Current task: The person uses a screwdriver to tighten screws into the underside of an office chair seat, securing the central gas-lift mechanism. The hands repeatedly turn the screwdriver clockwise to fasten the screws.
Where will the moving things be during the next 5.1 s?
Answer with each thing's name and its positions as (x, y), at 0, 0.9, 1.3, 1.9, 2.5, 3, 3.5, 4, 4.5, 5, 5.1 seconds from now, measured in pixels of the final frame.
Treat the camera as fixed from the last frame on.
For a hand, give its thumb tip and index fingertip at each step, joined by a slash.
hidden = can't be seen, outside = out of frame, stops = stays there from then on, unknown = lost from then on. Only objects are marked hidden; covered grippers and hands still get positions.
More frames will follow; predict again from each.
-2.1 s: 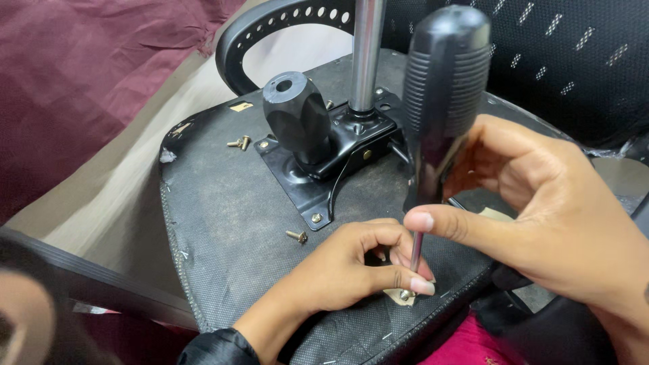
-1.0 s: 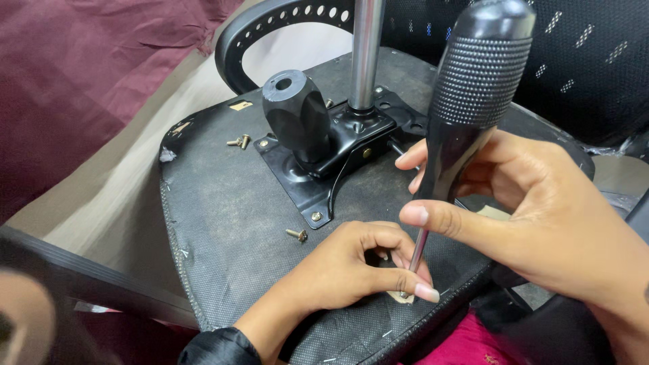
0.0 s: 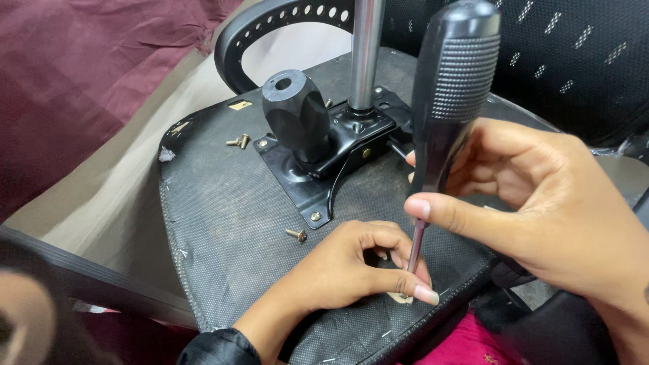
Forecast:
black-handled screwdriver: (443, 137) (465, 139) (475, 137) (436, 137) (454, 133) (445, 136) (458, 135) (448, 131) (449, 129) (453, 128) (456, 130)
left hand: (422, 294)/(419, 283) (420, 290)/(419, 279) (424, 291)/(405, 275) (418, 289)/(420, 275) (421, 281)/(423, 273) (426, 291)/(410, 276) (424, 288)/(445, 268) (426, 284)/(417, 282) (427, 293)/(412, 280) (429, 302)/(414, 282) (429, 303)/(421, 281)
right hand: (424, 211)/(417, 171) (427, 218)/(418, 138) (435, 209)/(419, 149) (424, 219)/(417, 167) (418, 206)/(411, 165) (419, 222)/(414, 152) (423, 212)/(432, 140) (426, 203)/(411, 156) (434, 197)/(423, 128) (429, 195)/(429, 130) (436, 194)/(435, 131)

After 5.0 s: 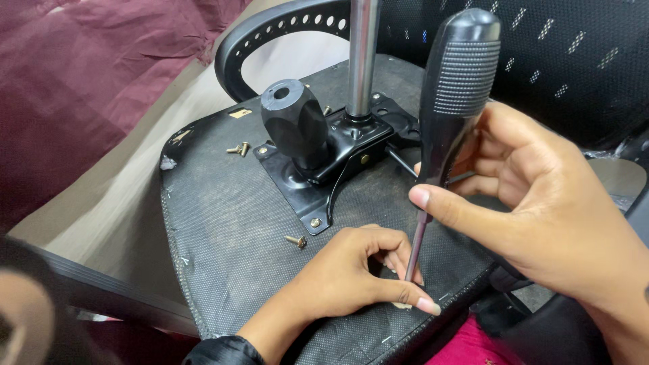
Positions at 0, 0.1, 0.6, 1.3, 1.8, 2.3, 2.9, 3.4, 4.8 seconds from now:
black-handled screwdriver: (446, 135) (449, 137) (463, 139) (451, 141) (446, 141) (476, 145) (439, 146) (469, 150) (465, 141)
left hand: (428, 307)/(413, 287) (427, 308)/(419, 286) (422, 303)/(432, 285) (419, 291)/(421, 286) (419, 295)/(402, 283) (417, 305)/(430, 291) (410, 292)/(411, 285) (419, 303)/(394, 280) (418, 292)/(432, 266)
right hand: (424, 200)/(424, 137) (431, 200)/(429, 138) (419, 209)/(431, 147) (418, 209)/(413, 151) (421, 223)/(411, 163) (445, 220)/(426, 174) (424, 216)/(410, 158) (419, 213)/(412, 182) (434, 208)/(409, 153)

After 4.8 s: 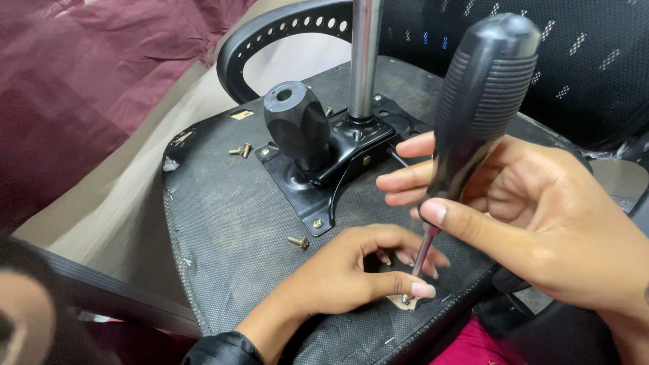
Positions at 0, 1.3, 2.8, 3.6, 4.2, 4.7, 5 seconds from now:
black-handled screwdriver: (467, 144) (457, 145) (476, 142) (452, 142) (444, 140) (452, 145) (456, 144)
left hand: (421, 294)/(434, 268) (422, 290)/(413, 276) (418, 295)/(428, 276) (417, 298)/(397, 279) (421, 285)/(427, 279) (421, 291)/(412, 282) (421, 297)/(397, 283)
right hand: (437, 210)/(412, 155) (418, 217)/(412, 173) (457, 214)/(428, 145) (421, 214)/(412, 144) (438, 208)/(420, 144) (415, 226)/(416, 188) (434, 226)/(417, 151)

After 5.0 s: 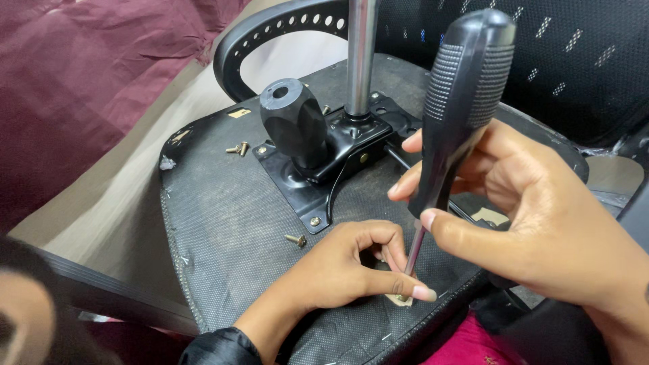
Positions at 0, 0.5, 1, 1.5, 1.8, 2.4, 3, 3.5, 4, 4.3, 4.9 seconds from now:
black-handled screwdriver: (452, 140) (465, 140) (460, 144) (472, 137) (481, 138) (471, 145) (484, 144) (449, 137) (432, 142) (471, 148) (450, 148)
left hand: (418, 294)/(394, 280) (415, 294)/(427, 278) (418, 293)/(404, 281) (422, 350)/(419, 301) (425, 335)/(411, 309) (419, 308)/(423, 291) (420, 301)/(403, 279) (414, 294)/(416, 280) (414, 298)/(406, 279) (417, 301)/(402, 281) (417, 305)/(418, 280)
right hand: (430, 222)/(414, 147) (423, 212)/(422, 168) (441, 210)/(419, 128) (427, 191)/(439, 142) (433, 187)/(445, 140) (424, 214)/(428, 140) (430, 205)/(436, 150) (429, 198)/(422, 138) (413, 231)/(412, 151) (415, 226)/(427, 180) (420, 230)/(417, 166)

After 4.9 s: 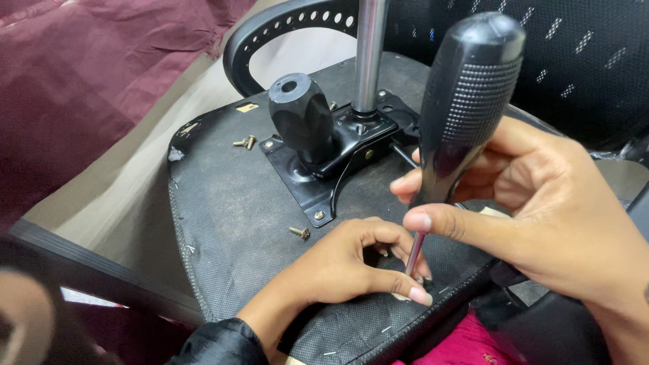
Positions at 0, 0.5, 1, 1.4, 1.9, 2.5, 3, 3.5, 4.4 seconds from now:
black-handled screwdriver: (454, 144) (457, 143) (466, 139) (454, 136) (467, 131) (522, 191) (562, 169) (577, 148) (589, 142)
metal screw: hidden (404, 290) (404, 290) (404, 291) (404, 289) (403, 288) (403, 289) (385, 253) hidden
left hand: (417, 298)/(419, 275) (417, 283)/(417, 275) (414, 287)/(408, 272) (416, 289)/(411, 272) (416, 283)/(422, 274) (419, 288)/(401, 267) (421, 289)/(414, 264) (397, 240)/(393, 230) (357, 219)/(372, 204)
right hand: (422, 223)/(421, 161) (426, 218)/(411, 158) (419, 211)/(412, 156) (431, 205)/(420, 116) (443, 199)/(422, 130) (406, 221)/(403, 192) (472, 145)/(464, 162) (500, 110)/(495, 150) (495, 112)/(494, 150)

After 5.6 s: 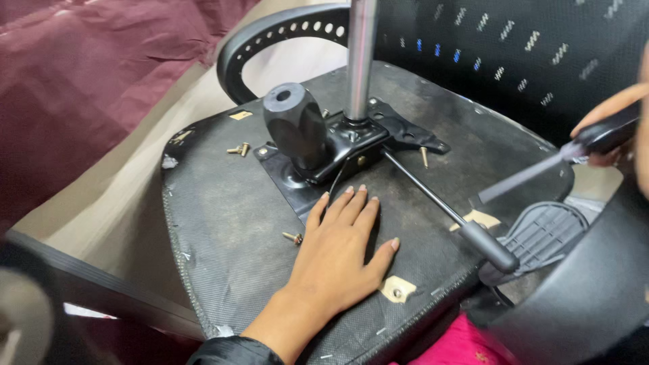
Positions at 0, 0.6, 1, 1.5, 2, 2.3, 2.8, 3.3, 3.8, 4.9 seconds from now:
black-handled screwdriver: (608, 134) (598, 124) (589, 124) (588, 122) (577, 125) (573, 131) (493, 170) (507, 133) (521, 170) (493, 210)
black office chair: (351, 184) (351, 181) (355, 183) (363, 184) (375, 186) (380, 183) (364, 169) (345, 162) (344, 168) (343, 151)
left hand: (392, 245)/(371, 198) (390, 243)/(372, 200) (389, 241)/(373, 201) (385, 236)/(373, 200) (382, 232)/(376, 202) (377, 231)/(371, 198) (313, 198)/(320, 164) (284, 172)/(287, 146) (280, 165)/(280, 150) (292, 134)/(290, 110)
right hand: (568, 138)/(569, 165) (546, 112)/(564, 172) (539, 115)/(570, 176) (537, 109)/(567, 167) (534, 122)/(553, 168) (531, 135)/(549, 181) (450, 180)/(482, 229) (454, 141)/(482, 159) (456, 178)/(485, 205) (438, 220)/(473, 231)

